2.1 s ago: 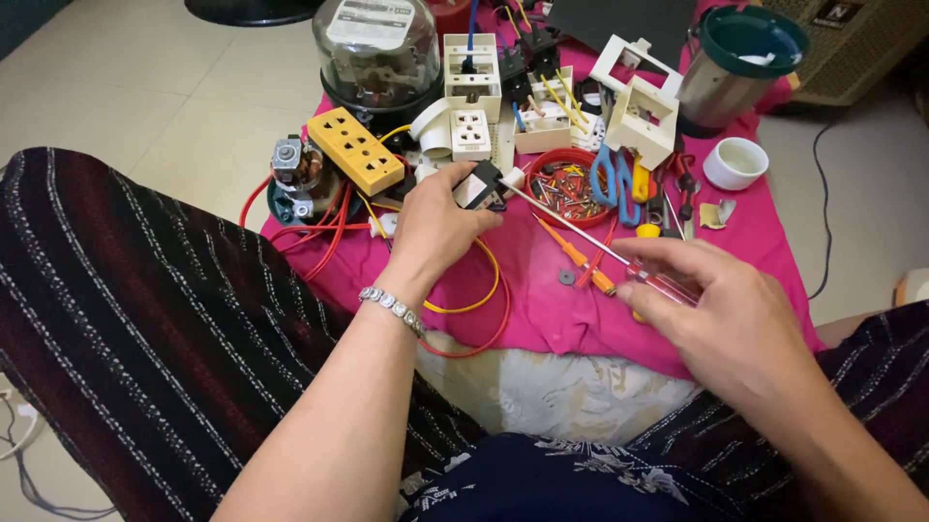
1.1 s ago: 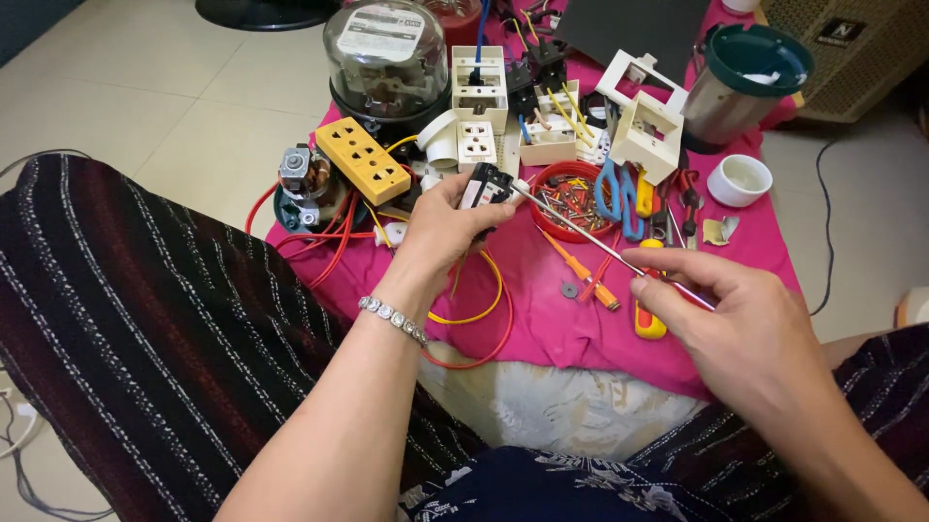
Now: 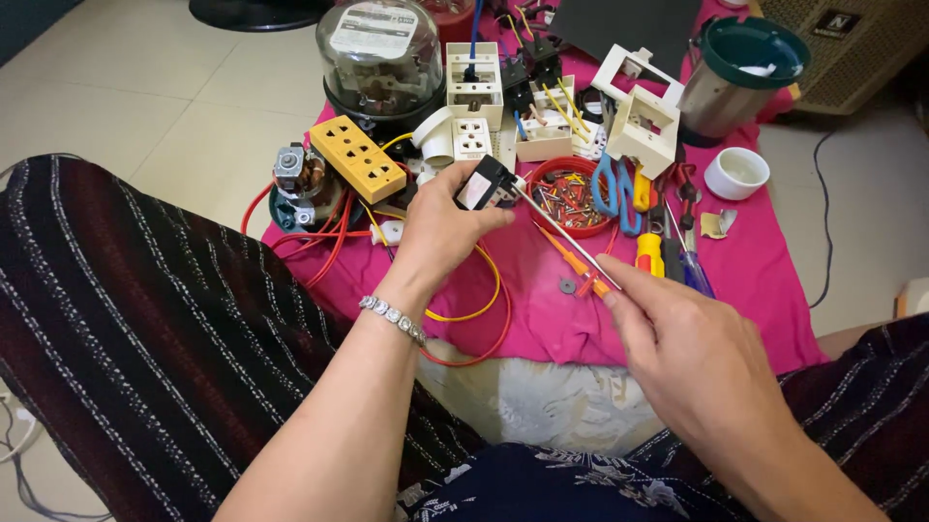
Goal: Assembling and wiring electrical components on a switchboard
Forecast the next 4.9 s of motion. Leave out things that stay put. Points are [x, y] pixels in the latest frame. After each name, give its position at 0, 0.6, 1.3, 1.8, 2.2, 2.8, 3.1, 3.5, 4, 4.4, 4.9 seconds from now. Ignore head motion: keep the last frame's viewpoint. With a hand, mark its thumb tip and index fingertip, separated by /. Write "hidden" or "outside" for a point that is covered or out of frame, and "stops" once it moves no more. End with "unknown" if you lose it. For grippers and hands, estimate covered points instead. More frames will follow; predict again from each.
black circuit breaker with blue and green leads: [486, 184] [489, 179] [492, 178] [497, 185] [501, 194] [496, 195] [561, 230] [579, 187] [478, 165] [491, 180] [493, 190]
long screwdriver with red handle: [598, 270] [612, 268] [608, 266] [610, 271] [603, 267] [664, 237] [620, 241] [616, 197] [623, 242] [595, 302] [578, 303]
left hand: [504, 221]/[491, 173] [503, 219]/[486, 166] [505, 216]/[486, 161] [515, 222]/[498, 172] [517, 229]/[494, 177] [503, 205]/[493, 180] [554, 250]/[557, 216] [564, 195]/[551, 199] [442, 162]/[494, 173] [459, 174]/[501, 180] [458, 173]/[490, 196]
right hand: [619, 308]/[611, 268] [628, 299]/[609, 261] [614, 294]/[595, 250] [628, 300]/[598, 262] [619, 316]/[605, 265] [657, 274]/[639, 268] [588, 195]/[574, 202] [610, 183]/[604, 207] [618, 265]/[602, 234] [620, 348]/[610, 318] [599, 330]/[581, 316]

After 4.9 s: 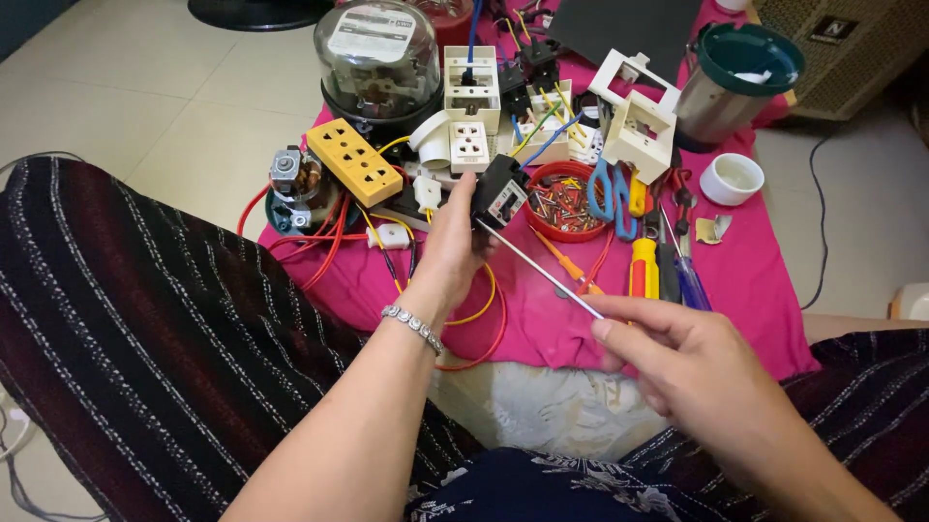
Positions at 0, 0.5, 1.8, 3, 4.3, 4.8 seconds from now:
black circuit breaker with blue and green leads: [499, 193] [507, 198] [487, 180] [478, 186] [450, 155] [478, 163]
long screwdriver with red handle: [585, 306] [580, 319] [585, 283] [585, 257] [594, 243] [525, 245]
left hand: [465, 175]/[496, 199] [474, 180]/[500, 215] [449, 167]/[482, 198] [441, 178]/[470, 191] [411, 142]/[450, 169] [447, 143]/[475, 168]
right hand: [606, 332]/[587, 318] [589, 350]/[567, 318] [619, 279]/[591, 293] [629, 301]/[600, 249] [595, 272]/[589, 238] [595, 250]/[600, 234]

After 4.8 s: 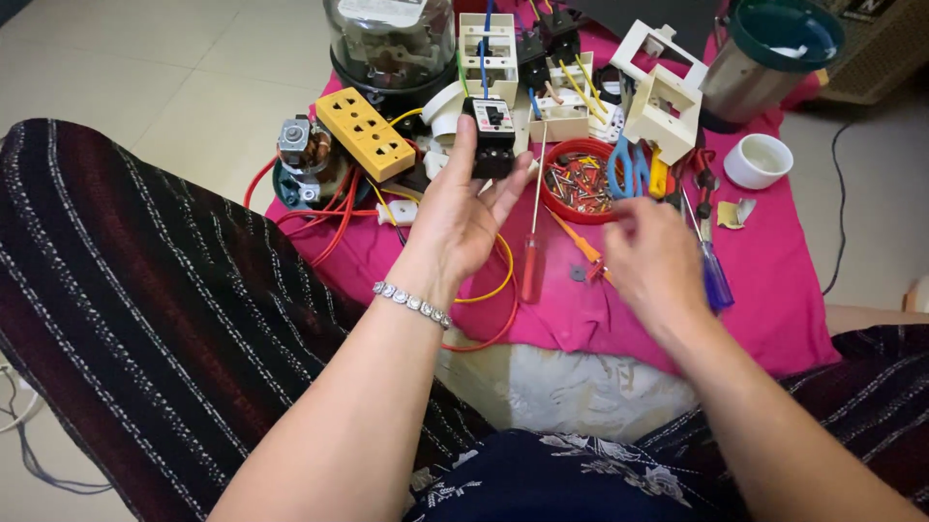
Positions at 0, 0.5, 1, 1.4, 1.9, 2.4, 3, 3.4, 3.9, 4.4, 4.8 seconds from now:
black circuit breaker with blue and green leads: [491, 135] [507, 148] [512, 152] [511, 149] [513, 144] [516, 144] [528, 147] [529, 149] [528, 152] [519, 146] [514, 143]
short red wires: [601, 265] [631, 263] [611, 224] [566, 220] [565, 214] [577, 218] [569, 231] [567, 227] [562, 224] [540, 223] [520, 231]
left hand: [458, 113]/[486, 141] [488, 124]/[502, 144] [496, 125]/[507, 148] [490, 123]/[503, 143] [488, 118]/[505, 146] [499, 122]/[507, 143] [515, 126]/[513, 143] [515, 132]/[509, 151] [515, 126]/[515, 146] [504, 123]/[505, 142] [504, 118]/[503, 134]
right hand: [610, 230]/[615, 214] [633, 248]/[641, 233] [600, 225]/[584, 211] [566, 230]/[568, 212] [567, 224]/[584, 212] [573, 218]/[594, 210] [558, 232]/[579, 222] [562, 233]/[581, 223] [555, 239]/[574, 228] [541, 235]/[562, 226] [523, 241]/[544, 233]

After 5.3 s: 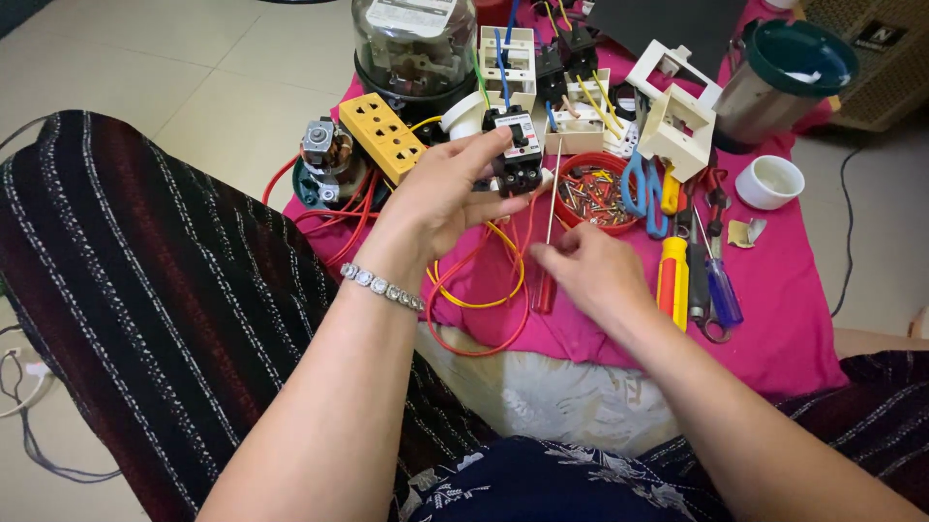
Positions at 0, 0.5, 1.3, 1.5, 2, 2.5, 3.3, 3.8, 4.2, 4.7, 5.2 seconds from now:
black circuit breaker with blue and green leads: [515, 148] [514, 115] [599, 153] [617, 169] [641, 185] [660, 151] [662, 146] [664, 144] [652, 130] [647, 126] [635, 121]
long screwdriver with red handle: [550, 232] [632, 241] [739, 293] [746, 299] [775, 310] [744, 309] [769, 309] [735, 318] [727, 311] [700, 304] [699, 306]
short red wires: [523, 232] [503, 210] hidden hidden hidden hidden hidden hidden hidden hidden hidden
left hand: [506, 126]/[489, 139] [503, 110]/[519, 107] [608, 159]/[593, 161] [622, 175]/[612, 177] [645, 198]/[628, 191] [660, 172]/[646, 152] [666, 176]/[651, 120] [664, 170]/[652, 117] [653, 162]/[648, 97] [640, 163]/[638, 96] [639, 155]/[633, 84]
right hand: [535, 252]/[562, 253] [650, 261]/[627, 263] [752, 337]/[734, 318] [753, 338]/[737, 322] [767, 345]/[754, 321] [744, 344]/[725, 334] [765, 348]/[748, 325] [723, 358]/[706, 316] [753, 319]/[709, 322] [705, 332]/[659, 296] [709, 322]/[652, 302]

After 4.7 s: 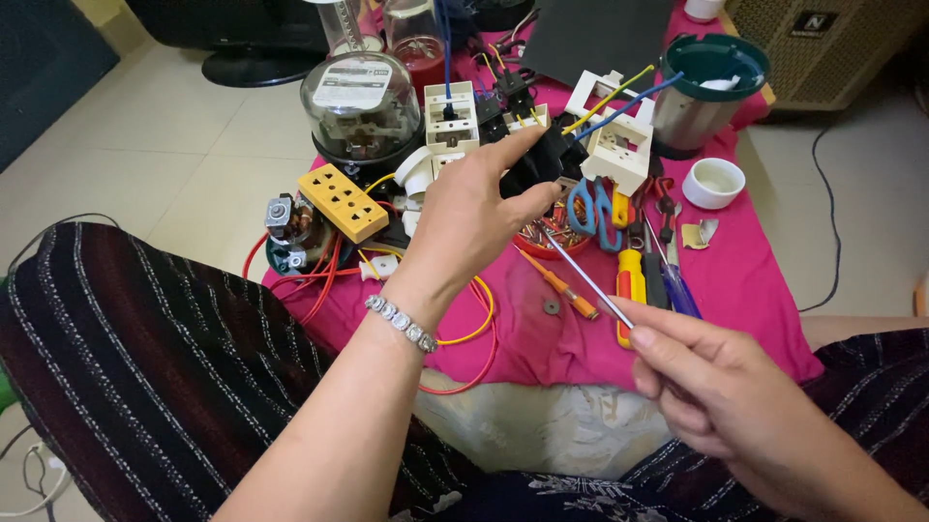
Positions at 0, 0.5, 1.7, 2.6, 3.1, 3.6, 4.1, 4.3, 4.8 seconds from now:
black circuit breaker with blue and green leads: [549, 160] [536, 157] [490, 198] [478, 207] [482, 202] [486, 199] [491, 201] [489, 199] [474, 194]
long screwdriver with red handle: [621, 315] [620, 317] [559, 204] [544, 217] [542, 227] [554, 217] [546, 220] [550, 222] [568, 212]
short red wires: hidden hidden [526, 265] [516, 268] [517, 277] [522, 274] [523, 276] [522, 272] [505, 280]
left hand: [547, 194]/[539, 134] [543, 187]/[530, 125] [463, 190]/[487, 190] [451, 180]/[474, 204] [454, 182]/[464, 201] [467, 182]/[469, 196] [471, 186]/[479, 198] [486, 197]/[479, 195] [507, 238]/[484, 182]
right hand: [645, 339]/[605, 309] [645, 329]/[598, 316] [536, 241]/[535, 236] [509, 252]/[522, 243] [513, 261]/[518, 255] [526, 248]/[532, 248] [510, 248]/[523, 249] [512, 247]/[527, 249] [533, 220]/[544, 230]

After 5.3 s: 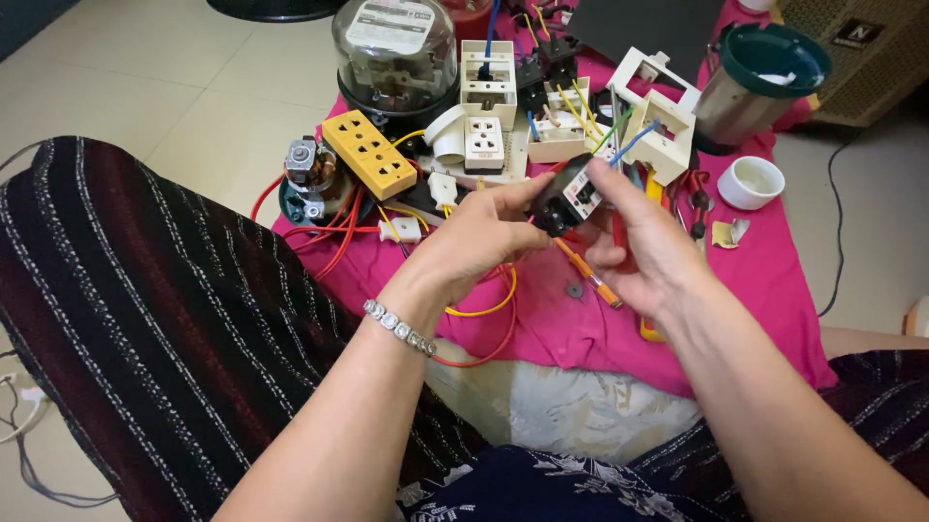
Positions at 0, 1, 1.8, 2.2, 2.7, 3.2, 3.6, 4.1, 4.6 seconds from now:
black circuit breaker with blue and green leads: [569, 196] [576, 172] [513, 155] [555, 194] [560, 199] [562, 190] [561, 186] stops
long screwdriver with red handle: [617, 203] [604, 219] [722, 259] [648, 318] [640, 307] [641, 308] [638, 298] [625, 309] [632, 310]
short red wires: [501, 265] [472, 181] [438, 176] [465, 186] [472, 187] [471, 173] [470, 171] stops
left hand: [548, 246]/[548, 176] [530, 173]/[538, 191] [469, 169]/[488, 175] [513, 192]/[530, 198] [517, 195]/[533, 197] [521, 186]/[536, 185] [520, 184]/[535, 184] [516, 180]/[532, 183] [514, 178]/[528, 176]
right hand: [595, 153]/[593, 188] [611, 151]/[604, 193] [699, 282]/[702, 247] [660, 361]/[656, 329] [652, 345]/[646, 320] [656, 332]/[645, 321] [659, 344]/[655, 306] [662, 311]/[610, 316] [667, 309]/[638, 323]

